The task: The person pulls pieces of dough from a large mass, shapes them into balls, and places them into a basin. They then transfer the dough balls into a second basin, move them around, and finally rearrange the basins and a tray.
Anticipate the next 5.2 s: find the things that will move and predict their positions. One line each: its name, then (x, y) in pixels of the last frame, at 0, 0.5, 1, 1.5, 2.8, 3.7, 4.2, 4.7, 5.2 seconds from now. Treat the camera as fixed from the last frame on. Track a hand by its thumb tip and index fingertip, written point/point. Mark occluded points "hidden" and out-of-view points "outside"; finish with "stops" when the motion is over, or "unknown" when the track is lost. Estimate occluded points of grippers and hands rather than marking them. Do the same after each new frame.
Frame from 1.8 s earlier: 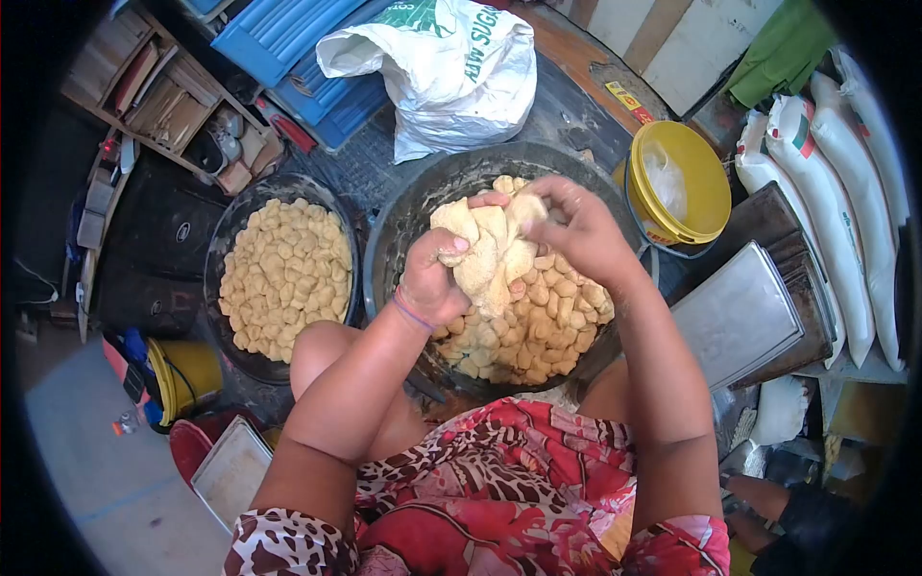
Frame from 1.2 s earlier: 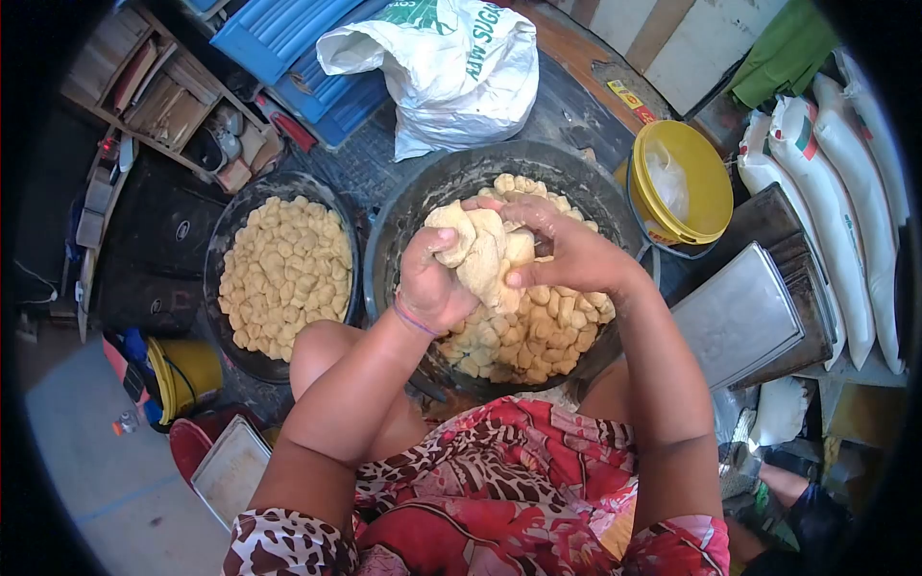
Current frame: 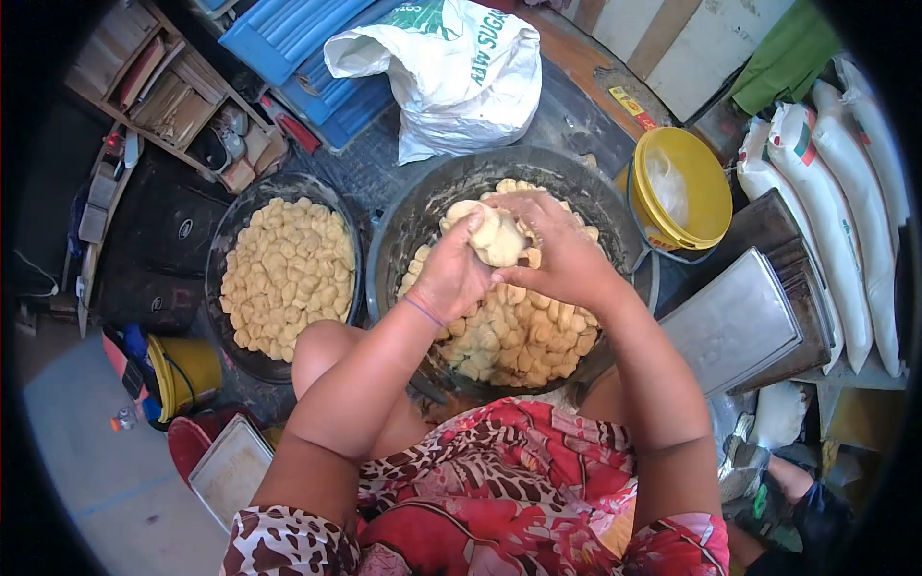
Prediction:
clump of dough pieces: (490, 235) (495, 224) (515, 217) (524, 244) hidden hidden hidden hidden hidden
large clump of dough pieces: hidden hidden hidden hidden (421, 292) (418, 284) (405, 280) stops
left hand: (475, 205)/(504, 203) (442, 183)/(488, 196) (514, 225)/(520, 207) (520, 242)/(522, 211) (382, 313)/(355, 289) (356, 307)/(346, 285) (356, 306)/(344, 283) (362, 308)/(346, 284) (355, 305)/(345, 286)
right hand: (504, 263)/(502, 196) (538, 233)/(537, 213) (550, 210)/(542, 193) (609, 176)/(612, 153) (434, 378)/(437, 340) (390, 325)/(389, 307) (409, 310)/(399, 290) (408, 299)/(402, 292) (392, 348)/(393, 339)

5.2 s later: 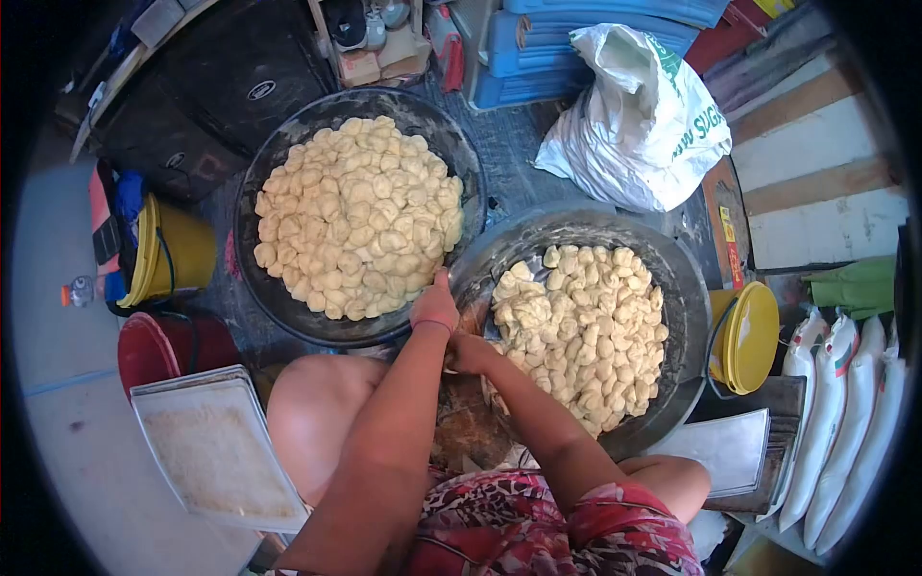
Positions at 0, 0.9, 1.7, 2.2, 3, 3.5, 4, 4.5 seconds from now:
large clump of dough pieces: (519, 305) (537, 292) (733, 417) (739, 402) (734, 401) (724, 404) (730, 423) (741, 439)
left hand: (443, 297)/(438, 268) (454, 300)/(444, 273) (731, 400)/(735, 382) (727, 393)/(728, 367) (735, 398)/(740, 359) (719, 400)/(724, 360) (718, 408)/(729, 373) (740, 423)/(748, 382)
right hand: (452, 356)/(452, 343) (550, 299)/(568, 277) (703, 431)/(766, 401) (730, 444)/(759, 404) (790, 414)/(787, 398) (743, 418)/(760, 380) (751, 441)/(778, 408) (794, 432)/(787, 419)

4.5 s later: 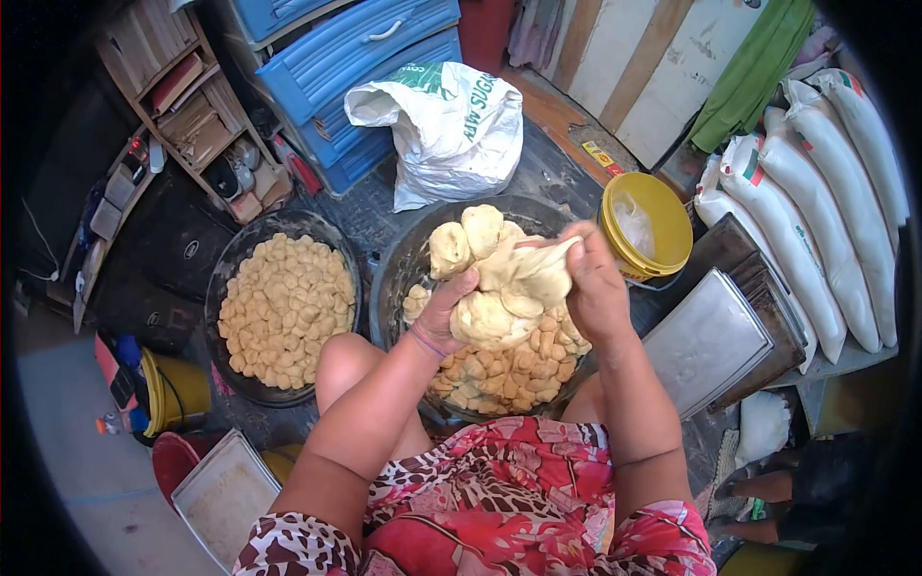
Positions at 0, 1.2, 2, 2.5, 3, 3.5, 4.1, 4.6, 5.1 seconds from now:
large clump of dough pieces: (497, 276) (503, 281) (492, 284) (466, 268) (457, 257) (458, 258) (454, 257) (465, 259) (470, 259)
left hand: (476, 264)/(514, 238) (504, 268)/(530, 255) (491, 251)/(522, 248) (458, 233)/(495, 223) (430, 225)/(461, 210) (428, 224)/(457, 215) (428, 224)/(454, 218) (439, 228)/(461, 221) (442, 228)/(466, 221)
right hand: (586, 236)/(568, 233) (544, 275)/(539, 243) (575, 234)/(580, 212) (503, 320)/(510, 303) (503, 295)/(508, 285) (499, 282)/(508, 274) (673, 211)/(664, 210) (737, 284)/(742, 285) (727, 259)/(732, 261)

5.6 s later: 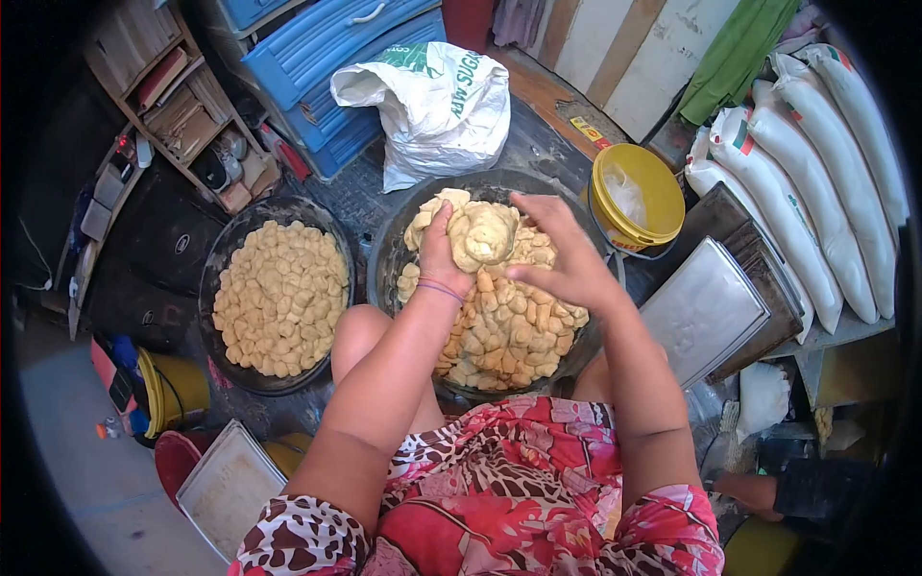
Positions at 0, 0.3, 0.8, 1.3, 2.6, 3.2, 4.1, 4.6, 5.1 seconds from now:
left hand: (447, 197)/(474, 193) (448, 194)/(455, 189) (441, 193)/(465, 186) (457, 192)/(486, 187) (450, 194)/(483, 191) stops
right hand: (514, 262)/(517, 198) (491, 280)/(490, 204) (524, 211)/(504, 204) (575, 189)/(561, 176) (507, 275)/(500, 244) (520, 225)/(516, 199) (506, 247)/(506, 230) (494, 259)/(491, 221) (584, 186)/(571, 179)

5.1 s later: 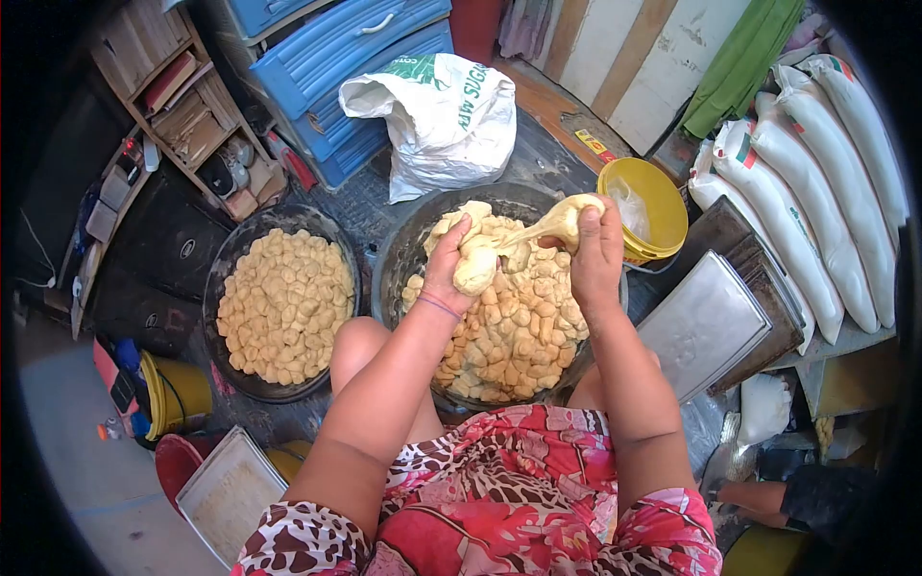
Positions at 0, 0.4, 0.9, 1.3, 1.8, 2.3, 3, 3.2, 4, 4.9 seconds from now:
large clump of dough pieces: (473, 252) (466, 251) (474, 253) (474, 254) (475, 254) (477, 249) (473, 240) (485, 239) (476, 217) (505, 248)
left hand: (465, 212)/(487, 209) (453, 212)/(471, 211) (465, 212)/(483, 213) (462, 214)/(481, 213) (463, 215)/(484, 214) (464, 218)/(482, 215) (461, 213)/(479, 207) (475, 214)/(488, 204) (472, 219)/(486, 197) (505, 256)/(506, 226)
right hand: (588, 204)/(575, 197) (618, 202)/(630, 189) (632, 191)/(624, 196) (594, 204)/(599, 203) (550, 229)/(549, 207) (493, 286)/(492, 254) (518, 251)/(527, 205) (507, 260)/(507, 216) (522, 243)/(531, 211) (510, 280)/(505, 219)

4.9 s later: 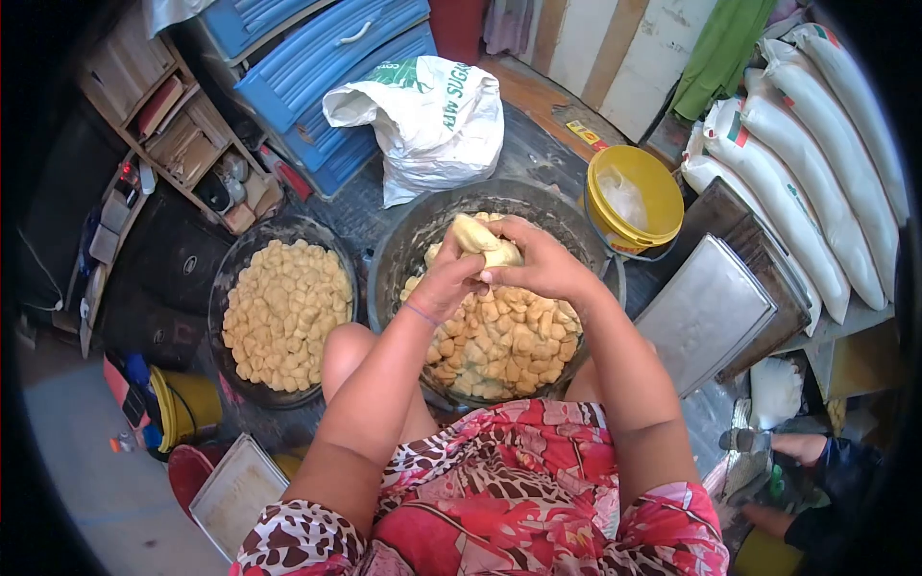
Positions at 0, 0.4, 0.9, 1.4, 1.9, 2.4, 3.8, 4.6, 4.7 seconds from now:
large clump of dough pieces: (484, 245) (499, 271) (487, 282) (487, 246) (478, 258) (436, 258) hidden hidden hidden
small clump of dough pieces: hidden hidden hidden hidden hidden hidden (426, 275) (475, 225) (481, 216)
left hand: (483, 253)/(485, 223) (493, 244)/(515, 246) (484, 238)/(502, 239) (468, 244)/(474, 213) (481, 236)/(488, 223) (446, 249)/(430, 245) (426, 262)/(420, 271) (465, 214)/(489, 204) (472, 202)/(501, 191)
right hand: (490, 276)/(482, 216) (496, 245)/(515, 222) (523, 228)/(532, 177) (498, 267)/(494, 213) (517, 242)/(505, 231) (528, 245)/(521, 211) (509, 253)/(509, 233) (509, 242)/(518, 203) (507, 236)/(512, 204)

